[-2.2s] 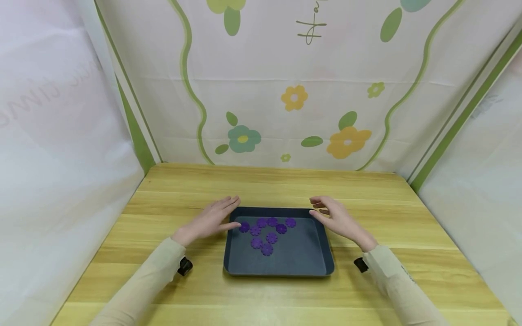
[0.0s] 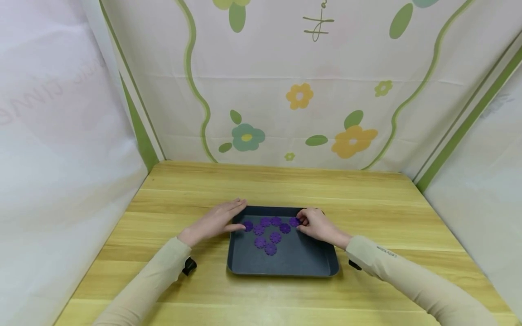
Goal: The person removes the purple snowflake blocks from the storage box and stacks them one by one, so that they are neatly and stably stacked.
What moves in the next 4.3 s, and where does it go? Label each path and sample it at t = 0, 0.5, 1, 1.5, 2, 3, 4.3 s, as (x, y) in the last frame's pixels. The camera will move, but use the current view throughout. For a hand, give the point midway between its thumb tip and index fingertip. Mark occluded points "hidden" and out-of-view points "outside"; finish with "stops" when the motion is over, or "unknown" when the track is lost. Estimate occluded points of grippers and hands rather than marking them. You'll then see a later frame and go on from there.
purple snowflake block: (294, 222) (295, 222) (295, 224) (294, 225) (294, 225) (294, 226) (323, 214)
right hand: (298, 225) (297, 226) (296, 227) (296, 227) (297, 227) (298, 227) (327, 218)

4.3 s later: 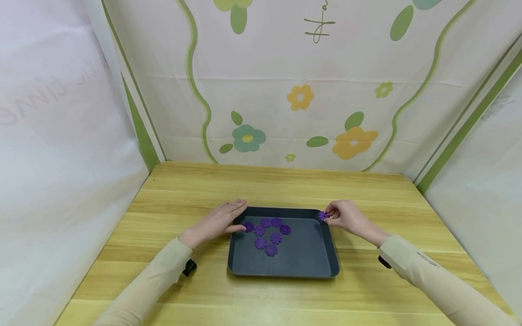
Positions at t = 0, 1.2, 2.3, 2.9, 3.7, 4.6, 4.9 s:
purple snowflake block: (323, 216) (346, 222) (348, 226) stops
right hand: (327, 219) (350, 226) (352, 231) (352, 231) (344, 223) (326, 220) (319, 221)

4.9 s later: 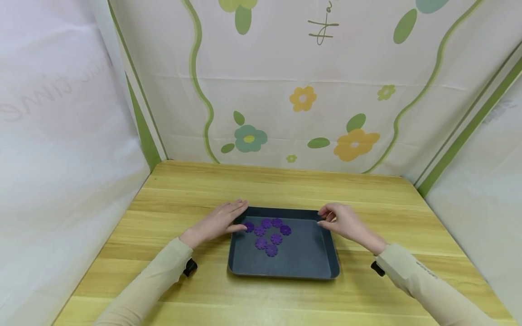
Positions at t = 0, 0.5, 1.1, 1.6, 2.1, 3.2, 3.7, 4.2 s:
right hand: (320, 222) (310, 224) (301, 226) (294, 230) (290, 233) stops

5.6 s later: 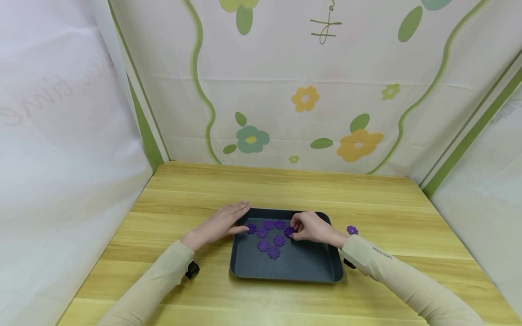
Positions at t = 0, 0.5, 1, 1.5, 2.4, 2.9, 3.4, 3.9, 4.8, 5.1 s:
dark purple snowflake block: (290, 232) (292, 231) (302, 228) (313, 224) (328, 220) (337, 221) (342, 222) (345, 224) (351, 227) (351, 229)
right hand: (292, 235) (295, 234) (305, 232) (315, 229) (332, 224) (341, 226) (347, 227) (349, 229) (355, 232) (356, 233)

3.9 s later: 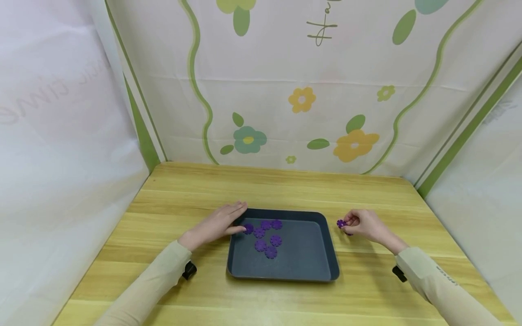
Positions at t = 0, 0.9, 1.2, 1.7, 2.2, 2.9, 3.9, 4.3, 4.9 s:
right hand: (345, 229) (351, 231) (352, 232) (352, 233) (352, 234) (350, 235) (346, 228) (335, 224) (313, 228)

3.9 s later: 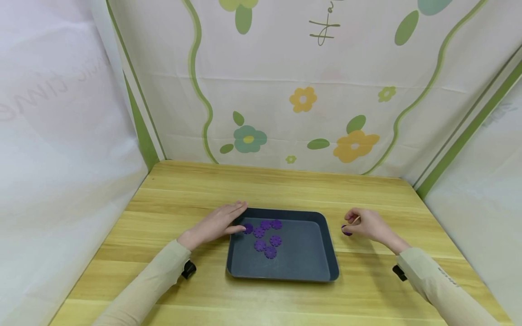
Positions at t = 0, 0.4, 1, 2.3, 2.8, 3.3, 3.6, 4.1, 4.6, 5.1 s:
right hand: (346, 228) (335, 225) (313, 228) (285, 240) (279, 242) stops

